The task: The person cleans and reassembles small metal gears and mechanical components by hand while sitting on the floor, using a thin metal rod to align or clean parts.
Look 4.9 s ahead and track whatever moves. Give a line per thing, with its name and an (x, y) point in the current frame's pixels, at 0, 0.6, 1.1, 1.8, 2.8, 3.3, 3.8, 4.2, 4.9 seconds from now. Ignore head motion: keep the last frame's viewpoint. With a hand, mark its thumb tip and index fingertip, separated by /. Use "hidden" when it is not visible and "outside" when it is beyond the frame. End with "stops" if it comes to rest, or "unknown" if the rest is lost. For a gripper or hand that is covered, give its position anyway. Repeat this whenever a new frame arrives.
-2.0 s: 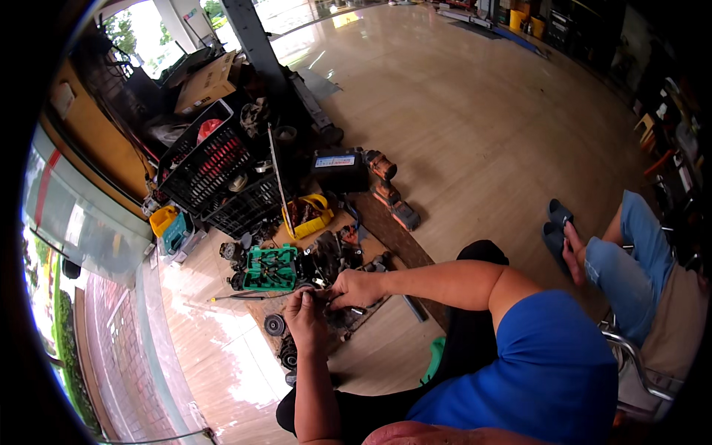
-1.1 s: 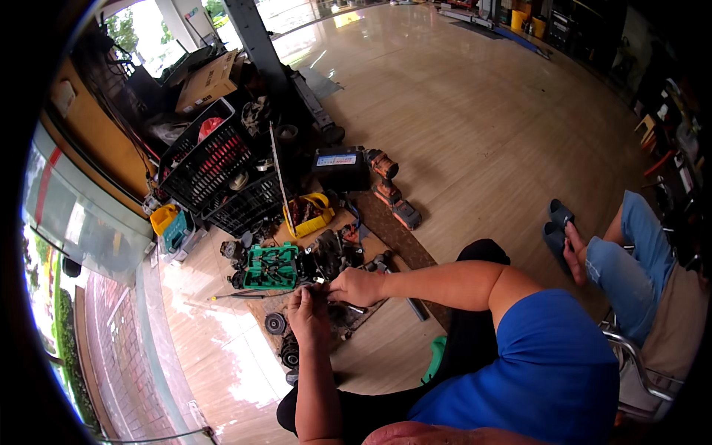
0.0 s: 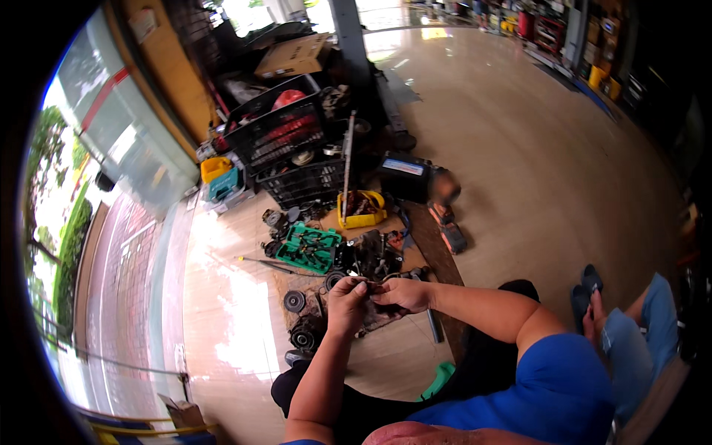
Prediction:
right hand: (372, 296)/(376, 307) (384, 289)/(382, 292) (384, 289)/(379, 292) (384, 291)/(380, 289) (387, 282)/(388, 281) (390, 274)/(393, 273) (389, 273)/(390, 271) (390, 276)/(387, 274) (383, 281)/(384, 278)

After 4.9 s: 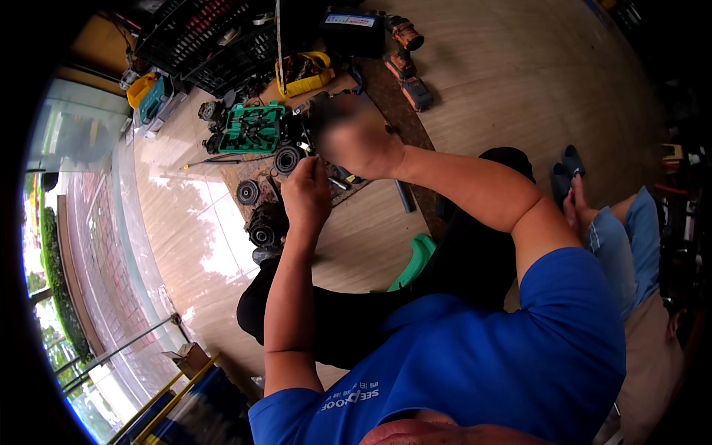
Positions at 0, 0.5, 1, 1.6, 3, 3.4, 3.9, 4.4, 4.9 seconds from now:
small black part with thin wire: hidden (322, 154) (323, 150) (328, 155) (331, 142) (335, 144) (334, 144) (334, 142) (338, 139)
left hand: (321, 160)/(320, 162) (311, 158)/(318, 164) (308, 161)/(315, 167) (314, 166)/(320, 175) (322, 164)/(325, 162) (322, 164)/(328, 172) (325, 163)/(333, 176) (324, 165)/(322, 164) (326, 162)/(335, 170)
right hand: (330, 152)/(331, 148) (323, 160)/(324, 155) (322, 162)/(320, 154) (326, 166)/(321, 157) (325, 156)/(323, 145) (331, 157)/(327, 148) (333, 153)/(327, 148) stops

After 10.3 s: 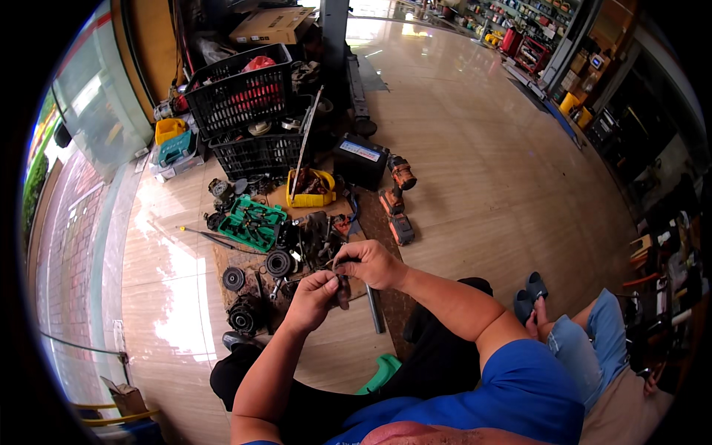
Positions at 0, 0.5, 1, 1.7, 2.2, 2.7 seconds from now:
small black part with thin wire: (345, 260) (343, 260) (340, 266) (333, 275) (338, 282) (334, 281)
left hand: (336, 280)/(342, 285) (336, 279)/(338, 280) (333, 274)/(337, 276) (334, 282)/(328, 284) stops
right hand: (335, 269)/(335, 268) (335, 269)/(334, 267) (337, 272)/(338, 266) (337, 286)/(340, 279) (338, 296)/(337, 291) (337, 294)/(336, 286)

